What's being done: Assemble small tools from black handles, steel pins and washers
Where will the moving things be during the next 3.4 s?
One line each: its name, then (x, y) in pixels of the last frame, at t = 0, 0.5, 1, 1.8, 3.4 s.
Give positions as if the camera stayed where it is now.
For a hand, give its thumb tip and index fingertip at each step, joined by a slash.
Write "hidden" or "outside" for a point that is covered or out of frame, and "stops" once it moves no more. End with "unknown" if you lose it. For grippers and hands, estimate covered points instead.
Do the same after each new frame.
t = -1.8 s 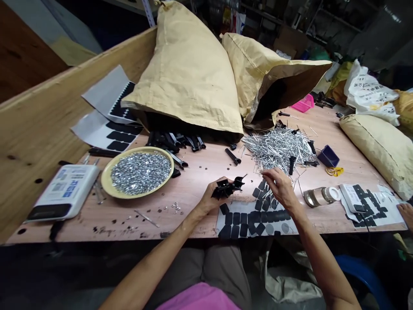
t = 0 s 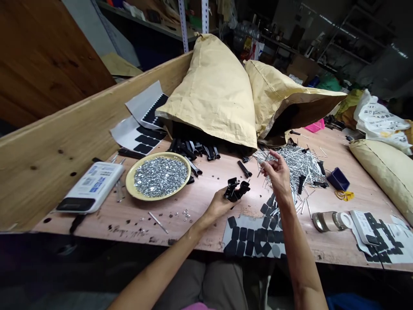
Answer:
bunch of black handles: (237, 190) (243, 191) (250, 192) (245, 190) (241, 183)
left hand: (241, 199)/(240, 193) (243, 199)/(244, 195) (248, 202)/(250, 198) (253, 205)/(251, 190) (246, 198)/(244, 194)
right hand: (262, 162)/(266, 150) (257, 180)/(255, 175) (262, 180)/(263, 181) (261, 183)/(261, 180) (264, 165)/(269, 155)

